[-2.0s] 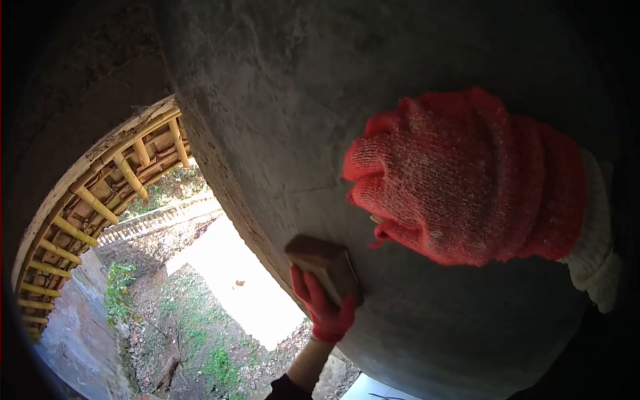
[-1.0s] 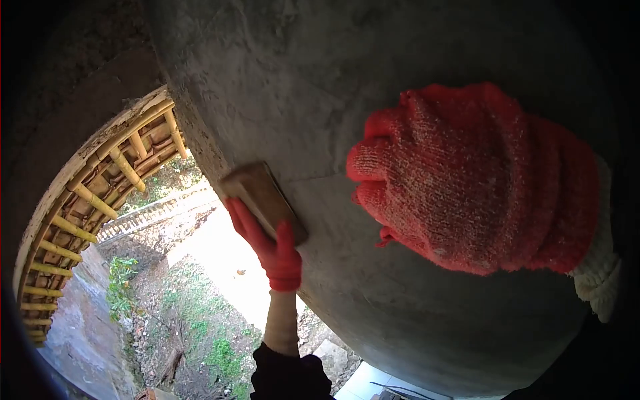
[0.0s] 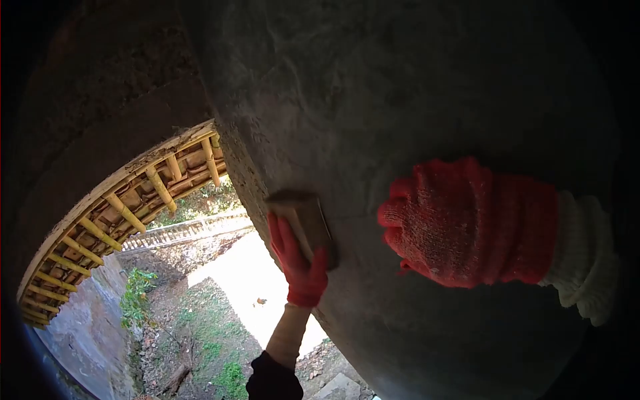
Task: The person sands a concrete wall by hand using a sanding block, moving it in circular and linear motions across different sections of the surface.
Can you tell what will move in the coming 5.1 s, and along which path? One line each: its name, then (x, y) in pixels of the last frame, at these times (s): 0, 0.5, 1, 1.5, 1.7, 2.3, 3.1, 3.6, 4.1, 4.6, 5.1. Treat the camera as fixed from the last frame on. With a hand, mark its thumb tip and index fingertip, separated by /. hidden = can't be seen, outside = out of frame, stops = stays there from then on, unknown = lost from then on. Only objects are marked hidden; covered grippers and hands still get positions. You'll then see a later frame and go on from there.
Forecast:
brown sanding block: (302, 228) (320, 243) (277, 160) (260, 134) (320, 245) (378, 298) (379, 297) (428, 316) (405, 314) (355, 304) (323, 292)
left hand: (324, 244)/(280, 215) (343, 261)/(298, 227) (292, 169)/(247, 145) (270, 140)/(229, 126) (344, 259)/(297, 234) (407, 323)/(365, 299) (405, 316)/(370, 296) (440, 345)/(425, 330) (433, 334)/(389, 315) (387, 305)/(335, 296) (340, 288)/(299, 289)
right hand: (404, 249)/(416, 230) (413, 258)/(419, 234) (411, 262)/(414, 239) (414, 258)/(414, 236) (412, 259)/(412, 238) (416, 251)/(403, 234) (427, 203)/(393, 201) (446, 197)/(399, 205) (452, 204)/(405, 214) (456, 205)/(411, 210) (452, 201)/(413, 210)

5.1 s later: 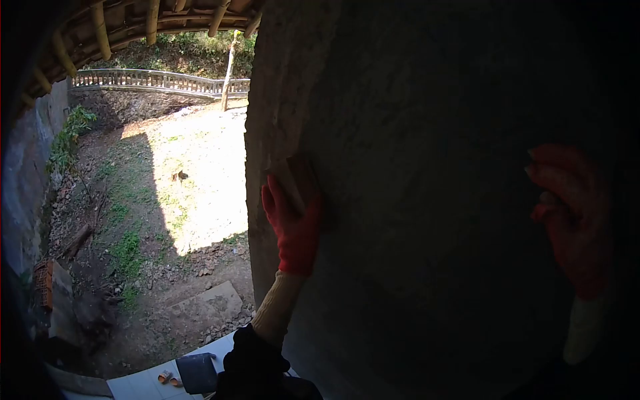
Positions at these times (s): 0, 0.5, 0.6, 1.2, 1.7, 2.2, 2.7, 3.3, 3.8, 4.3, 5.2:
brown sanding block: (300, 192) (327, 212) (302, 191) (304, 186) (357, 221) (422, 277) (444, 297) (456, 284) (428, 304) (417, 253) (340, 105)
left hand: (325, 198)/(270, 175) (354, 228)/(306, 189) (325, 198)/(273, 175) (339, 200)/(288, 168) (375, 245)/(333, 199) (417, 317)/(427, 280) (430, 326)/(450, 300) (437, 315)/(463, 288) (409, 319)/(418, 296) (415, 287)/(419, 242) (354, 111)/(301, 73)
right hand: (552, 193)/(534, 174) (552, 198)/(537, 179) (549, 197)/(535, 177) (555, 198)/(533, 178) (561, 206)/(538, 179) (558, 206)/(538, 184) (547, 198)/(531, 177) (554, 189)/(543, 171) (543, 187)/(537, 167) (530, 180)/(537, 166) (530, 168)/(543, 149)

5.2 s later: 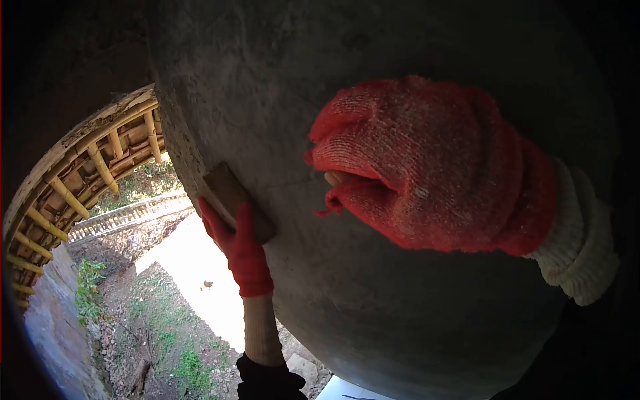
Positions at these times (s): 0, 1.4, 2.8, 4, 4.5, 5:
brown sanding block: (238, 204) (328, 261) (255, 210) (270, 234) (246, 198) (231, 146)
left hand: (245, 205)/(202, 197) (366, 285)/(307, 255) (296, 227)/(226, 201) (303, 247)/(240, 224) (285, 208)/(217, 184) (278, 154)/(199, 129)
right hand: (345, 179)/(328, 159) (356, 157)/(316, 144) (331, 89)/(300, 77) unknown

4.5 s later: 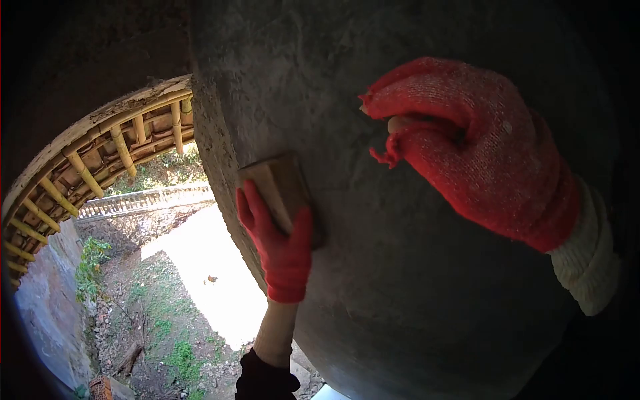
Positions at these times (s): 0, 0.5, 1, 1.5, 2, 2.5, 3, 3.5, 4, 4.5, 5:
brown sanding block: (280, 198) (275, 147) (259, 89) (277, 12) (368, 291) (305, 132) (253, 25) (284, 161) (306, 254) (237, 107) (229, 75)
left hand: (316, 212)/(253, 181) (319, 161)/(245, 126) (299, 96)/(228, 63) (311, 17)/outside (381, 303)/(359, 278) (345, 159)/(272, 101) (290, 37)/(220, 12) (315, 178)/(248, 127) (328, 266)/(279, 232) (261, 116)/(208, 86) (256, 78)/(208, 52)
right hand: (407, 130)/(369, 111) (447, 50)/(403, 4) (502, 10)/outside (483, 4)/outside (477, 31)/outside (474, 42)/(416, 0) (454, 58)/(403, 8) (453, 89)/(397, 20) (457, 104)/(393, 28) (451, 105)/(405, 37) (530, 98)/(461, 23)

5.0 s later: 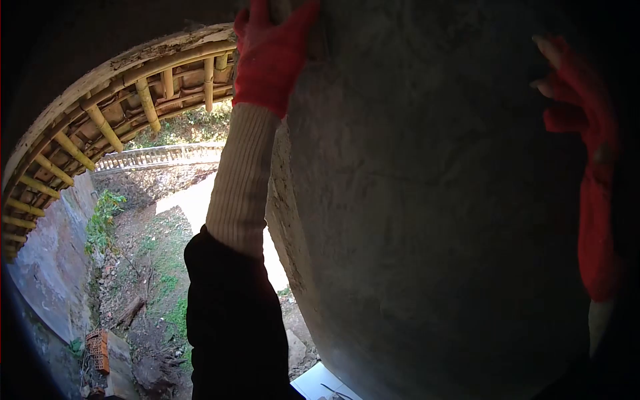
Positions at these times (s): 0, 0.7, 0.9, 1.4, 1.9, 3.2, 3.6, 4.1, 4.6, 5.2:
brown sanding block: (298, 22) (341, 214) (442, 318) (411, 304) (359, 284) (427, 311) (337, 270) (313, 222) (309, 178) (465, 183)
left hand: (334, 32)/outside (372, 233)/(318, 196) (442, 334)/(454, 320) (418, 318)/(384, 294) (381, 296)/(341, 274) (420, 319)/(389, 297) (359, 271)/(307, 252) (347, 224)/(289, 203) (341, 183)/(294, 156) (462, 207)/(426, 121)

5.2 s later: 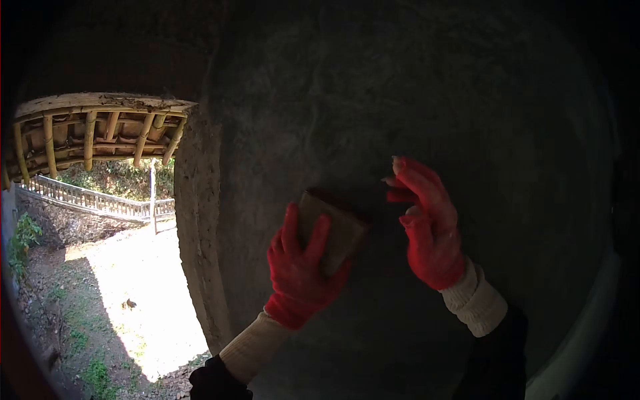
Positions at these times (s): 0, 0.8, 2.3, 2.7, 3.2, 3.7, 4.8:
brown sanding block: (330, 232) (487, 329) (603, 211) (580, 278) (499, 354) (579, 175) (532, 60)
left hand: (332, 248)/(306, 201) (484, 350)/(497, 325) (412, 232)/(406, 192) (412, 232)/(408, 192) (414, 234)/(409, 193) (414, 234)/(409, 194) (417, 242)/(406, 200)
right hand: (407, 216)/(397, 170) (449, 361)/(486, 341) unknown

